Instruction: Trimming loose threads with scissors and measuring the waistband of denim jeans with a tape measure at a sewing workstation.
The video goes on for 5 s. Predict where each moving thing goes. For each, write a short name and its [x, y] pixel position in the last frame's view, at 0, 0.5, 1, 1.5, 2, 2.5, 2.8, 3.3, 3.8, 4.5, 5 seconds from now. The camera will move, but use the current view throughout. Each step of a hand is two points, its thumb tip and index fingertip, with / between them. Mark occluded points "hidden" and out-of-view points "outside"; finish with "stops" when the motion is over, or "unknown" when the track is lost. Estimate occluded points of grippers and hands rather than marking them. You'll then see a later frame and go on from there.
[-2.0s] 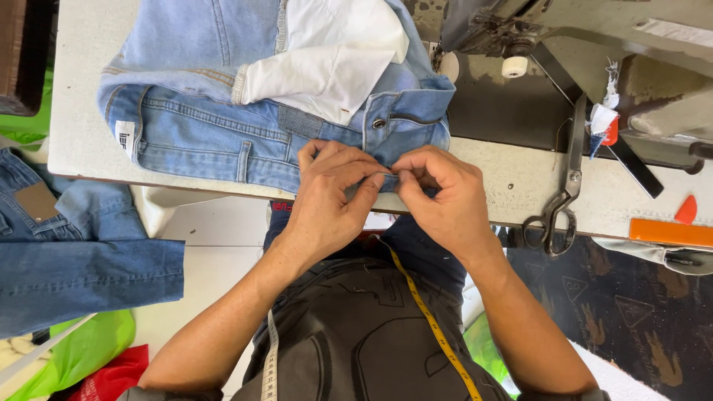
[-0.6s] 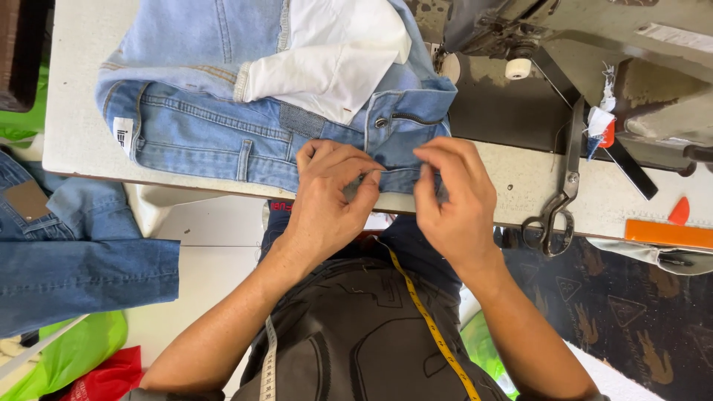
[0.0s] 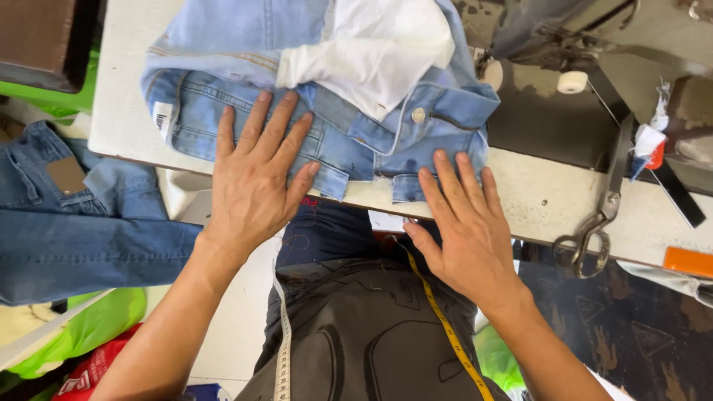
light blue denim jeans with white pocket lining: [323, 86] [315, 81] [303, 86] [307, 85] [310, 65] [324, 69] [331, 69] [329, 83] stops
yellow and white tape measure: [435, 306] [435, 306] [435, 306] [435, 306] [435, 306] [435, 306] [435, 306] [435, 306] [435, 306] [373, 267] [401, 247]
left hand: [319, 161]/[311, 115] [263, 122]/[256, 96] [282, 166]/[286, 156] [279, 167]/[280, 132] [296, 136]/[285, 81] [332, 128]/[323, 128] [338, 110]/[325, 63] [347, 131]/[331, 93] [281, 186]/[278, 189] [358, 286]/[362, 280] [347, 228]/[354, 223]
right hand: [404, 222]/[422, 169] [354, 170]/[336, 147] [314, 192]/[315, 150] [348, 178]/[312, 163] [436, 190]/[448, 143] [466, 134]/[500, 118] [501, 141]/[515, 125] [391, 202]/[415, 145] [446, 236]/[450, 207] [364, 242]/[344, 223] [383, 255]/[379, 227]

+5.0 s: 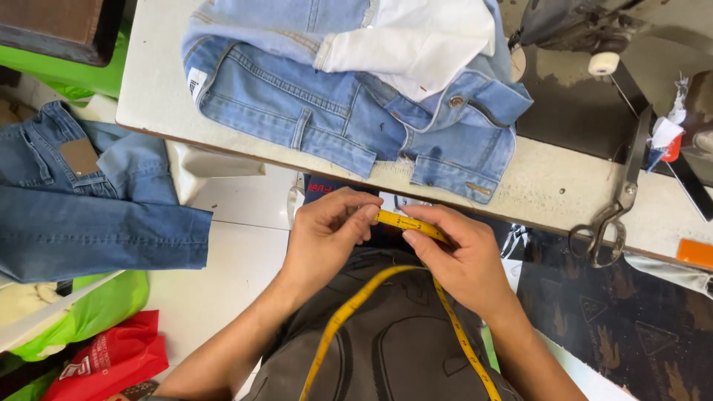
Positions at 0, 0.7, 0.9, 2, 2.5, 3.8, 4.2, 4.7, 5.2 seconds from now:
yellow and white tape measure: [423, 229] [423, 189] [440, 183] stops
left hand: [373, 208]/[380, 202] [373, 158]/[364, 155] [372, 159]/[367, 157] [370, 155]/[365, 155] [371, 156]/[366, 156] [373, 157]/[367, 157] [373, 157]/[367, 157] [372, 158]/[368, 159] [373, 159]/[369, 149]
right hand: [408, 234]/[404, 207] [421, 186]/[418, 173] [439, 176]/[440, 164] [443, 174]/[447, 164] [444, 177]/[442, 167] stops

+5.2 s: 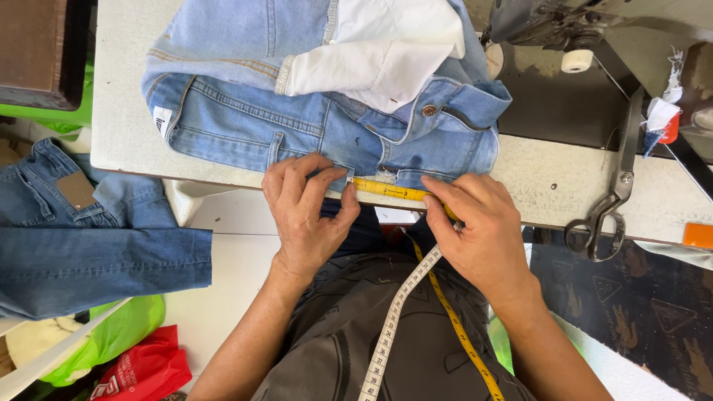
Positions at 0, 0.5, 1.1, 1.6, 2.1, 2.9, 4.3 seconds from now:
yellow and white tape measure: [422, 196] [425, 197] [421, 197] [423, 196] [423, 195] [438, 197] [427, 191]
left hand: [350, 181]/[344, 173] [350, 180]/[345, 172] [348, 180]/[343, 172] [345, 181]/[342, 173] [345, 180]/[343, 172] [398, 186]/[392, 173] [359, 170]/[357, 167]

